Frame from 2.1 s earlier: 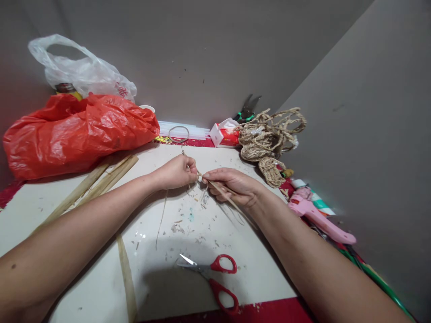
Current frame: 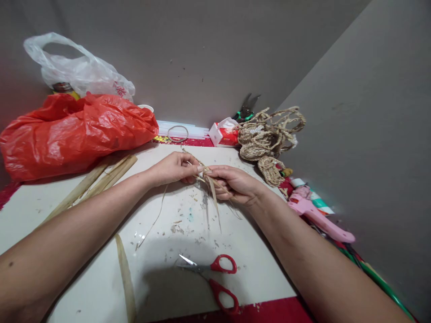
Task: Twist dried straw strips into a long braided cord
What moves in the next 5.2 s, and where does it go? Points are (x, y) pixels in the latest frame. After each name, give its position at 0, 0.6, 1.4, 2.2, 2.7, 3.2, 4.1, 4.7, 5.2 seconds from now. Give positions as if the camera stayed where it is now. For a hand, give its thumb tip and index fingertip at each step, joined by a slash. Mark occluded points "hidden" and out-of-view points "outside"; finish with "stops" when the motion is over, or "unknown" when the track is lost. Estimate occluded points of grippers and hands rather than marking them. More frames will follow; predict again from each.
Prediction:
left hand: (205, 170)/(202, 172) (202, 174)/(197, 184) (203, 172)/(201, 178) (200, 177)/(199, 177) (204, 175)/(201, 173) (202, 175)/(199, 172) (200, 172)/(199, 170) (198, 171)/(194, 171) (198, 172)/(192, 172)
right hand: (206, 174)/(214, 177) (206, 176)/(215, 177) (204, 174)/(211, 177) (207, 175)/(216, 177) (207, 175)/(213, 177) (204, 177)/(212, 179) (202, 173)/(206, 178) (198, 175)/(206, 178) (201, 172)/(202, 174)

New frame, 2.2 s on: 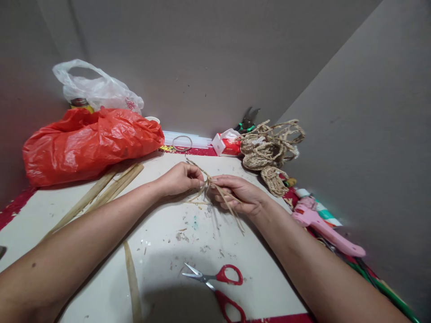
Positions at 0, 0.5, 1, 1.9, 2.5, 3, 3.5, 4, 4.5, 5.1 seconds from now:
left hand: (205, 186)/(204, 186) (209, 183)/(206, 182) (207, 184)/(204, 180) (205, 181)/(204, 179) (203, 179)/(199, 180) (203, 180)/(198, 181) (202, 180)/(194, 180) (200, 182)/(194, 182) (201, 180)/(194, 181) (200, 181)/(191, 180)
right hand: (212, 183)/(221, 186) (212, 184)/(217, 186) (210, 185)/(216, 188) (207, 182)/(211, 186) (203, 183)/(211, 186) (206, 181)/(208, 182) (206, 185)/(205, 185) (204, 186)/(203, 188) (204, 185)/(205, 186) (205, 182)/(208, 183)

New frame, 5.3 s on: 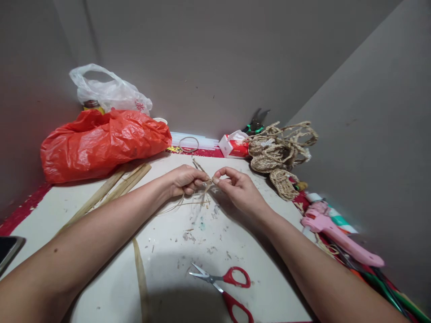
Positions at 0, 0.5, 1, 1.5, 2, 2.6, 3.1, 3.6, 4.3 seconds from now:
left hand: (209, 181)/(200, 180) (213, 184)/(207, 181) (212, 182)/(208, 183) (214, 181)/(210, 183) (216, 183)/(211, 184) (213, 184)/(211, 182) (212, 188)/(214, 187) (208, 187)/(205, 193) (236, 205)/(226, 207)
right hand: (213, 180)/(216, 182) (215, 175)/(219, 178) (216, 183)/(219, 193) (212, 184)/(219, 198) (208, 195)/(208, 195) (212, 176)/(212, 189) (212, 183)/(224, 194) (211, 189)/(218, 196) (215, 193)/(221, 194)

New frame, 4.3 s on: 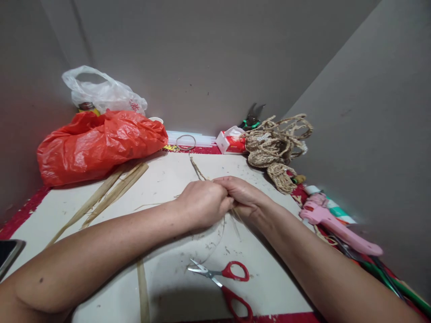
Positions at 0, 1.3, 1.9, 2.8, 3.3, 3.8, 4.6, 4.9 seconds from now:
braided straw cord: (201, 176) (204, 194) (202, 195) (203, 192) (203, 193) (203, 193) (207, 182) (203, 186)
black smartphone: (9, 255) outside (28, 258) (36, 245) (41, 245) (26, 236) outside outside
left hand: (231, 200)/(223, 202) outside (27, 283)/(9, 245) (39, 265)/(10, 232) (43, 264)/(11, 228) (33, 256)/outside (207, 183)/(209, 190) (203, 184)/(201, 192)
right hand: (211, 190)/(217, 190) (204, 194)/(211, 199) (203, 193)/(210, 200) (202, 190)/(209, 200) (201, 189)/(209, 201) (201, 190)/(208, 200) (207, 183)/(212, 190) (204, 186)/(208, 195)

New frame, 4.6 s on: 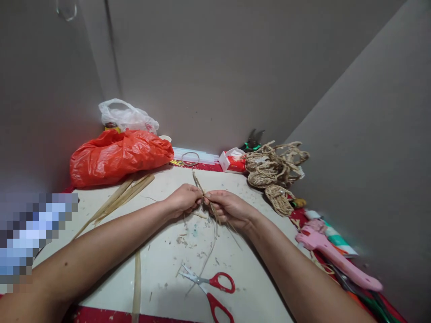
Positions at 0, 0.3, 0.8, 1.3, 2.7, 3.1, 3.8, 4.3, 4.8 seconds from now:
flat dried straw strip: (137, 282) (137, 282) (137, 282) (137, 282) (137, 282) (137, 282) (137, 300) (119, 257) (153, 229)
left hand: (204, 196)/(206, 202) (201, 197)/(198, 204) (201, 199)/(199, 201) (202, 200)/(198, 201) (205, 200)/(201, 202) (202, 211)/(201, 213) (150, 249)/(132, 254) (143, 213)/(143, 217) (179, 200)/(182, 202)
right hand: (204, 196)/(208, 203) (202, 199)/(205, 207) (204, 200)/(208, 208) (203, 201)/(204, 211) (203, 196)/(215, 205) (200, 201)/(214, 208) (200, 203)/(205, 208) (202, 201)/(207, 206) (208, 196)/(211, 200)

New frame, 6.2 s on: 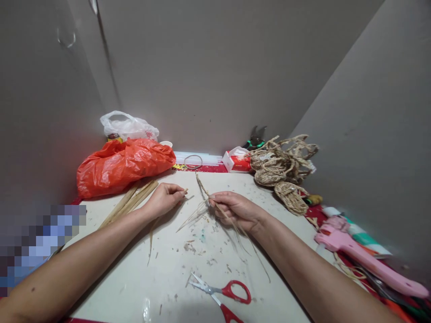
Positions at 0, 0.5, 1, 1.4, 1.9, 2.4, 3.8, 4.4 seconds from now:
flat dried straw strip: (154, 226) (150, 225) (151, 225) (151, 229) (153, 225) (160, 214) hidden (187, 227)
left hand: (186, 195)/(187, 199) (182, 189)/(179, 192) (182, 193)/(182, 191) (182, 190)/(177, 197) (184, 193)/(182, 195) (161, 180)/(156, 179) (176, 193)/(176, 195) (202, 206)/(204, 205)

